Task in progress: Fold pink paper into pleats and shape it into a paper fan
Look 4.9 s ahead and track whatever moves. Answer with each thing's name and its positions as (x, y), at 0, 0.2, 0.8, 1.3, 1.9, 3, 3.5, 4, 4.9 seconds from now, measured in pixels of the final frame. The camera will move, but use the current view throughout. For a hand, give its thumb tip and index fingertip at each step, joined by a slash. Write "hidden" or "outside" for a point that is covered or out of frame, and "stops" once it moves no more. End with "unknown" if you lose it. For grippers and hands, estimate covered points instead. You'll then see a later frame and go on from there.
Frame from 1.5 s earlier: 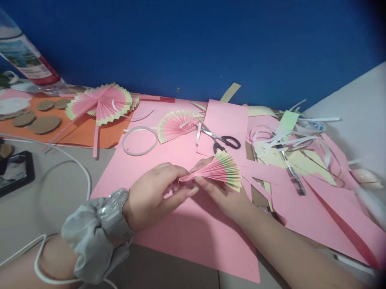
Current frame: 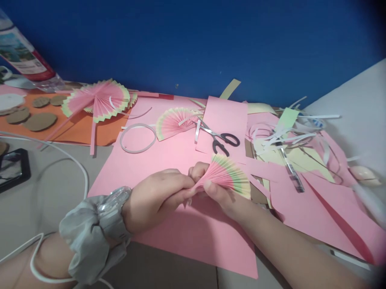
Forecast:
pink pleated paper fan with green and yellow edge: (221, 175) (219, 174) (229, 189) (230, 183) (248, 205) (235, 216) (222, 191) (181, 164) (193, 165)
left hand: (193, 191)/(191, 201) (196, 196)/(195, 208) (200, 195)/(180, 207) (196, 197)/(192, 208) (196, 201)/(195, 208) (203, 216)/(182, 212) (195, 197)/(184, 165) unknown
right hand: (201, 184)/(200, 189) (205, 178)/(200, 198) (198, 192)/(216, 196) (195, 183)/(202, 204) unknown

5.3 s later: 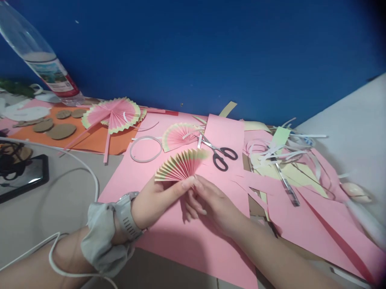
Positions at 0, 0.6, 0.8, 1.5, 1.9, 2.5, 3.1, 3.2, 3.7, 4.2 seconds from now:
pink pleated paper fan with green and yellow edge: (182, 166) (184, 167) (181, 170) (190, 168) (190, 168) (188, 169) (186, 173) (185, 175) (191, 173) (197, 165)
left hand: (194, 179)/(194, 198) (184, 170)/(185, 182) (168, 158)/(173, 163) (178, 172)/(181, 163) (178, 171)/(185, 167) (176, 166)/(181, 163) (177, 170)/(182, 168) (177, 171)/(182, 169) (176, 170)/(182, 171) (169, 161)/(172, 159)
right hand: (196, 183)/(197, 203) (195, 189)/(198, 197) (198, 185)/(199, 190) (211, 171)/(206, 180) (210, 171)/(207, 183) (210, 170)/(207, 184) (204, 175)/(202, 185) (204, 176)/(202, 186) (210, 168)/(207, 183) (217, 164)/(213, 178)

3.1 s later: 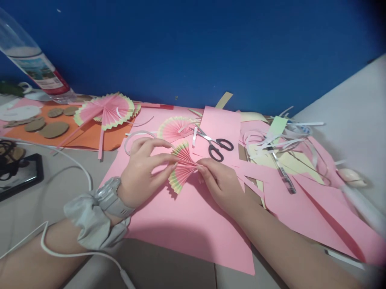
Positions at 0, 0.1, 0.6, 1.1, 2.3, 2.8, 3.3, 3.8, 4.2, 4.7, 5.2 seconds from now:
pink pleated paper fan with green and yellow edge: (181, 166) (180, 168) (186, 165) (191, 158) (187, 165) (185, 165) (189, 164) (194, 157) (193, 169) (193, 171) (190, 172)
left hand: (172, 163)/(177, 162) (171, 164)/(177, 163) (171, 163)/(177, 164) (163, 155)/(166, 153) (172, 163)/(175, 163) (171, 161)/(174, 161) (173, 164)/(176, 164) (171, 160)/(171, 162) (167, 165)/(170, 160) (175, 168)/(179, 168) (176, 171)/(175, 172)
right hand: (199, 167)/(198, 177) (199, 168)/(198, 178) (204, 160)/(202, 175) (211, 156)/(208, 170) (205, 158)/(205, 174) (203, 157)/(205, 174) (204, 155)/(205, 171) (212, 153)/(209, 167) (216, 166)/(207, 172) (215, 164)/(207, 174) (209, 163)/(204, 177)

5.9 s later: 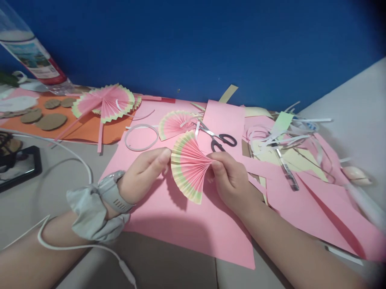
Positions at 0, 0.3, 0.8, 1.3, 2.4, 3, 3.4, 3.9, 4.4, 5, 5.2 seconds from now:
pink pleated paper fan with green and yellow edge: (190, 165) (182, 167) (188, 167) (186, 164) (183, 161) (187, 170) (169, 183) (170, 159) (176, 165) stops
left hand: (168, 151)/(170, 169) (175, 153)/(167, 169) (177, 162)/(173, 158) (174, 158)/(171, 159) (183, 176)/(188, 160) (196, 223)/(205, 177) unknown
right hand: (212, 160)/(207, 173) (206, 165)/(206, 179) (210, 162)/(204, 171) (207, 162)/(207, 176) (200, 166)/(203, 176) (207, 170)/(212, 186) (192, 183)/(187, 199) (187, 171)/(182, 180) (185, 176)/(184, 182) (185, 177)/(186, 186) (184, 179)/(184, 186)

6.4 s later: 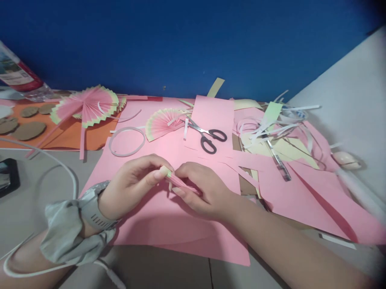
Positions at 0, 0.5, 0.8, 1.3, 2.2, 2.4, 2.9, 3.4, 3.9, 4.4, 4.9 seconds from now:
pink pleated paper fan with green and yellow edge: (177, 181) (173, 171) (171, 174) (172, 176) (174, 166) (171, 170) (171, 167) (169, 175) (167, 178) (168, 167) (178, 189)
left hand: (168, 169)/(172, 175) (169, 171)/(171, 170) (169, 179)/(171, 171) (173, 172)/(172, 179) (160, 154)/(159, 161) (162, 154)/(161, 162) (157, 150)/(157, 158) (159, 154)/(160, 164) (160, 153)/(160, 163) (154, 153)/(161, 163) (161, 165)/(174, 174)
right hand: (174, 188)/(174, 187) (177, 177)/(175, 182) (177, 180)/(176, 182) (176, 181)/(178, 191) (184, 171)/(183, 174) (179, 177)/(179, 182) (180, 182)/(186, 184) (172, 197)/(188, 200) (175, 194)/(188, 202) (185, 176)/(201, 191) (173, 197)/(174, 199)

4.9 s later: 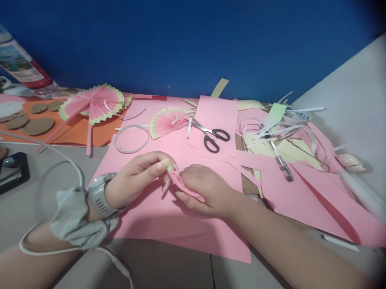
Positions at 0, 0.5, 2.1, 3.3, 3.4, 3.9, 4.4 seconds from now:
pink pleated paper fan with green and yellow edge: (182, 185) (180, 174) (172, 155) (183, 166) (180, 165) (172, 145) (175, 140)
left hand: (167, 162)/(179, 171) (165, 173)/(179, 158) unknown
right hand: (177, 193)/(177, 196) (182, 180)/(185, 189) (185, 172)/(195, 185) (202, 149)/(198, 156) (194, 152)/(197, 159) (195, 148)/(202, 156) (198, 145)/(204, 152)

